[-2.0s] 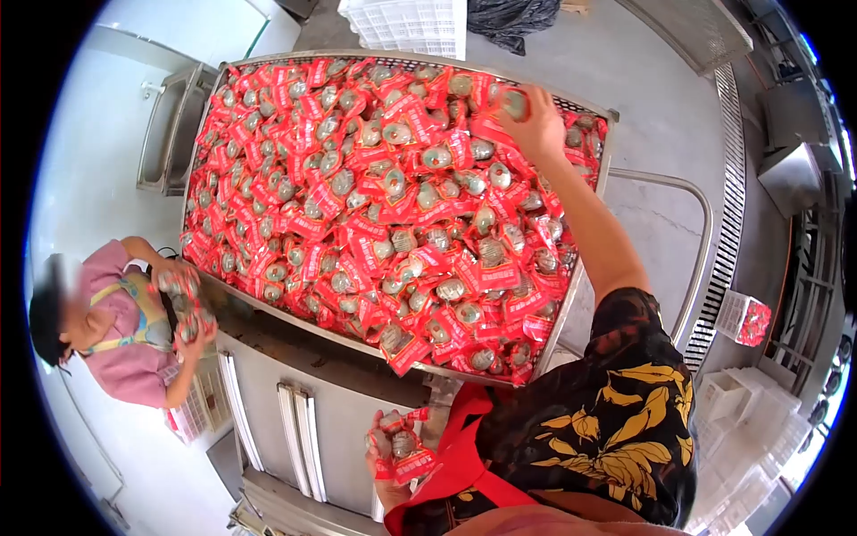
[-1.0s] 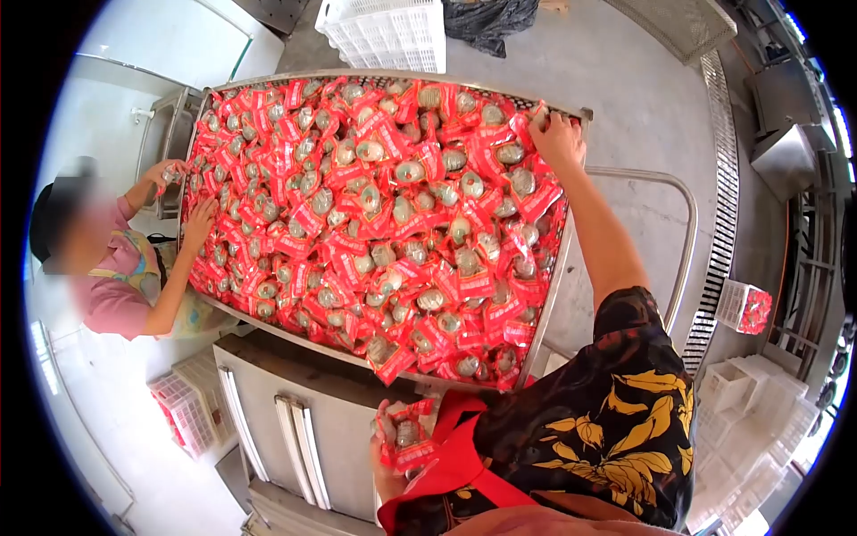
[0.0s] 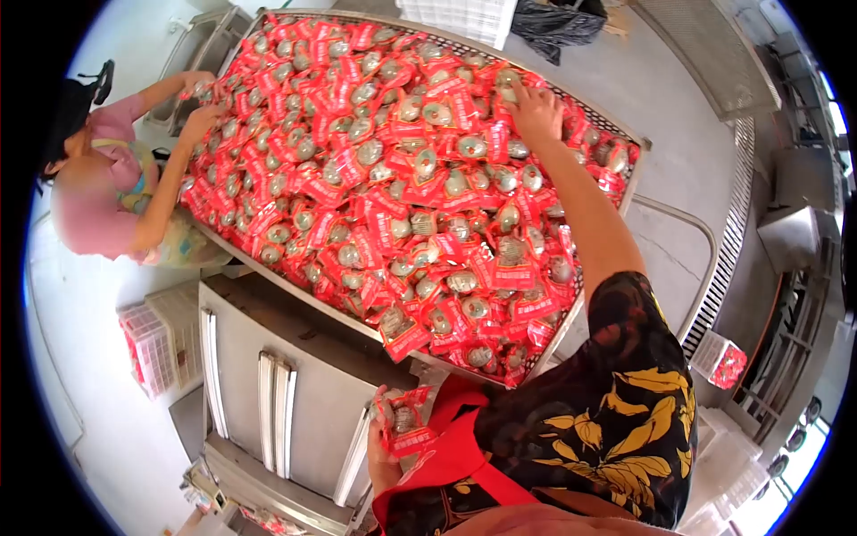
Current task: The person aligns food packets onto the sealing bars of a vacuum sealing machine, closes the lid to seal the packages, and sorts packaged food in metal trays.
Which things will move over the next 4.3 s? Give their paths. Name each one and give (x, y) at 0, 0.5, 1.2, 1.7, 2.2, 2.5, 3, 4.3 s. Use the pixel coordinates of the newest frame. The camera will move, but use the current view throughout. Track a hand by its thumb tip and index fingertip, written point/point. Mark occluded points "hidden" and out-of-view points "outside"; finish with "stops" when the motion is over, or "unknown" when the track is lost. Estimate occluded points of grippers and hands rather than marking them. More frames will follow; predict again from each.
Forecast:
bunch of red food packets: (406, 421) (408, 424) (452, 298) (419, 251) (399, 205) (402, 210) (357, 193) hidden
sealed red egg packet: hidden hidden hidden (406, 266) (313, 269) (297, 259) (291, 248) hidden
left hand: (378, 409)/(389, 390) (380, 413)/(390, 392) (469, 312)/(429, 260) (419, 268)/(373, 230) (321, 264)/(283, 249) (296, 259)/(286, 250) (301, 262)/(288, 249) (302, 264)/(294, 252)
right hand: (506, 108)/(517, 86) (541, 124)/(552, 95) (439, 287)/(435, 258) (424, 238)/(413, 219) (400, 178)/(392, 174) (405, 183)/(400, 175) (359, 186)/(346, 167) (429, 165)/(434, 136)

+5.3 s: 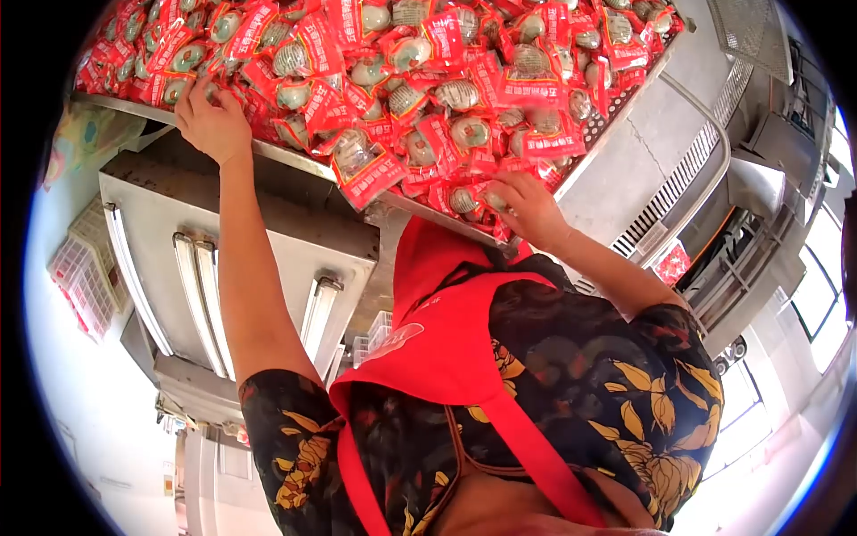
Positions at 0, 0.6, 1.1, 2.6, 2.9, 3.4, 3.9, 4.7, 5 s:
handful of red egg packets: hidden hidden hidden hidden hidden (507, 388) (488, 387) (520, 384) (548, 371)
left hand: (217, 88)/(209, 75) (284, 300)/(262, 284) (342, 402)/(330, 396) (470, 431)/(467, 433) (504, 414)/(507, 425) (510, 413)/(509, 416) (492, 414)/(491, 418) (527, 415)/(526, 417) (551, 403)/(552, 404)
right hand: (498, 212)/(490, 185) (526, 197)/(524, 181) (518, 183)/(537, 147) (310, 187)/(299, 166) (287, 319)/(274, 313) (358, 382)/(353, 378) (369, 381)/(365, 379) (497, 439)/(498, 441) (524, 414)/(521, 414)

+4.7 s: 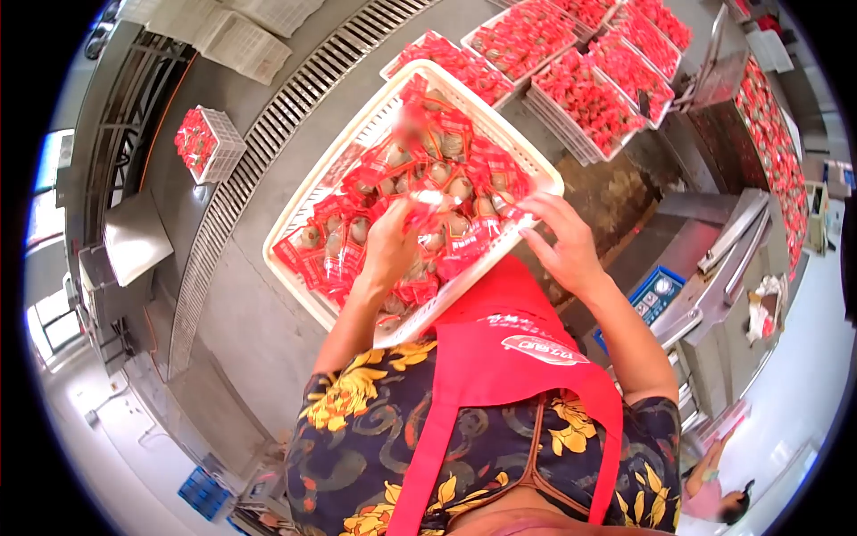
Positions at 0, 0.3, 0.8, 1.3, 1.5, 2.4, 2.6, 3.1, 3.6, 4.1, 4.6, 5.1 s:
handful of red egg packets: (423, 212) (373, 281) (373, 294) (376, 270) (404, 227) (665, 409) (658, 410) (656, 418) stops
red egg packet: hidden hidden (435, 128) (475, 158) (570, 188) (641, 450) (647, 440) (611, 465) (583, 461) (575, 469) (566, 469) (557, 479)
red egg packet: hidden hidden hidden hidden hidden hidden hidden (647, 450) (631, 437) stops
left hand: (418, 223)/(420, 210) (362, 287)/(360, 277) (353, 300)/(349, 293) (368, 275)/(365, 268) (403, 242)/(404, 232) (673, 442)/(676, 445) (666, 438)/(667, 442) (653, 455)/(660, 463) (595, 463)/(590, 457) (585, 467)/(585, 465) (577, 467)/(577, 466) (567, 470)/(565, 467)
right hand: (523, 231)/(524, 201) (420, 123)/(429, 105) (434, 104)/(443, 95) (481, 130)/(477, 131) (583, 171)/(579, 169) (638, 456)/(642, 455) (642, 445)/(646, 444) (606, 474)/(615, 475) (574, 475)/(569, 473) (569, 477)/(566, 484) (556, 474)/(559, 479) (548, 486)/(550, 489)

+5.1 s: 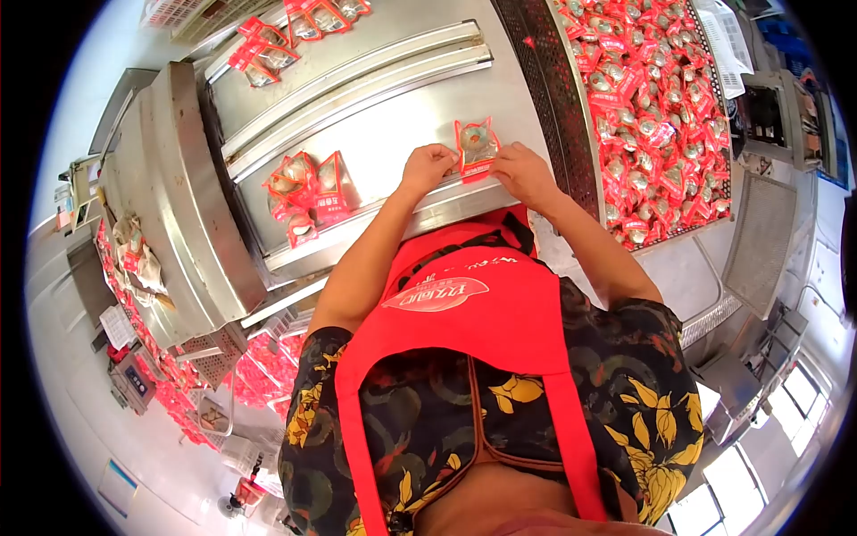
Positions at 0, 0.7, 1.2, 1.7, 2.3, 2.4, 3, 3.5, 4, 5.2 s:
red egg packet: (329, 189) (329, 189) (329, 189) (326, 178) (397, 170) (397, 171) (422, 163) (430, 162) (443, 169) (443, 169)
red egg packet: hidden hidden hidden hidden (305, 172) (305, 172) (305, 172) (305, 172) (305, 172) (379, 175)
left hand: (454, 159)/(455, 161) (460, 166)/(451, 155) (467, 163)/(458, 151) (345, 198)/(330, 191) (370, 182)/(355, 174) (383, 181)/(370, 172) (396, 176)/(388, 160) (413, 178)/(405, 165) (366, 217)/(364, 211) (356, 188)/(351, 176)
right hand: (497, 178)/(496, 171) (512, 167)/(522, 183) (521, 167)/(521, 176) (456, 169)/(464, 167) (402, 167)/(405, 165) (405, 169)/(406, 166) (446, 164)/(444, 160) (449, 195)/(449, 187) (349, 174)/(357, 179) (403, 180)/(401, 172)

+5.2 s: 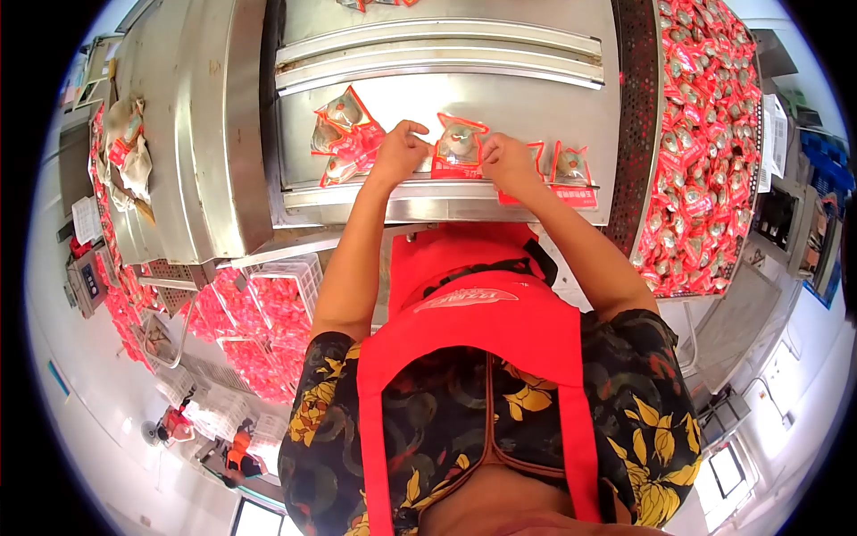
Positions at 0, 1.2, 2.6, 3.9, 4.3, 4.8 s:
red egg packet: (458, 146) (465, 167) stops
red egg packet: (332, 137) (332, 137) (392, 127) (412, 165) stops
red egg packet: (347, 163) (347, 163) (347, 163) (307, 160) (343, 170) (359, 160)
left hand: (428, 151)/(425, 135) (410, 191)/(409, 189) (377, 144)/(375, 131) (311, 165)/(317, 170) (329, 174)/(338, 169) (337, 170)/(337, 171)
right hand: (483, 162)/(485, 153) (441, 166)/(445, 163) (410, 142)/(418, 135) (349, 141)/(353, 140) (358, 167)/(360, 153) (380, 162)/(381, 139)

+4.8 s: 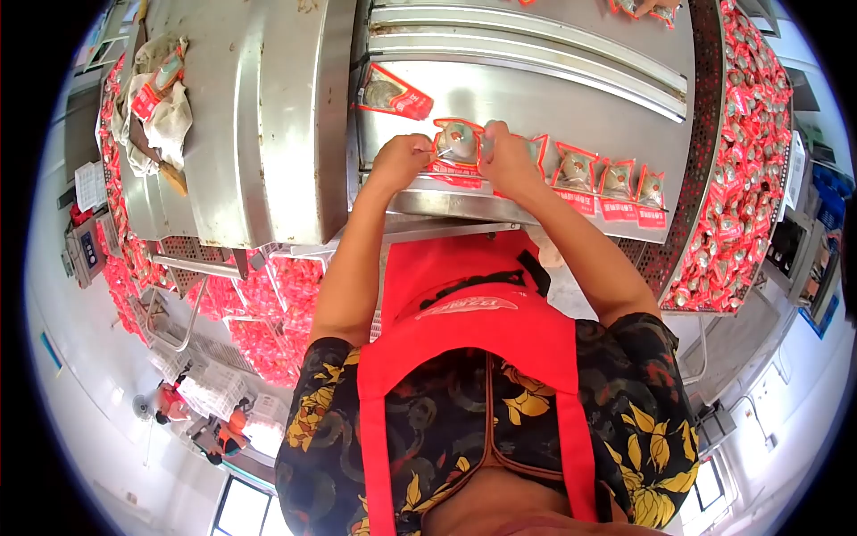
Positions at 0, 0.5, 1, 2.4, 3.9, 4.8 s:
red egg packet: (391, 94) (391, 95) (397, 119) (390, 149) (402, 155) (402, 155)
left hand: (432, 157)/(429, 157) (393, 113)/(397, 122) (392, 131)/(393, 130) (382, 246)/(380, 230) (423, 315)/(421, 304) (449, 315)/(448, 306)
right hand: (487, 157)/(491, 132) (478, 198)/(479, 193) (423, 124)/(428, 105) (397, 193)/(387, 184) (579, 221)/(579, 213) (660, 235)/(663, 232)

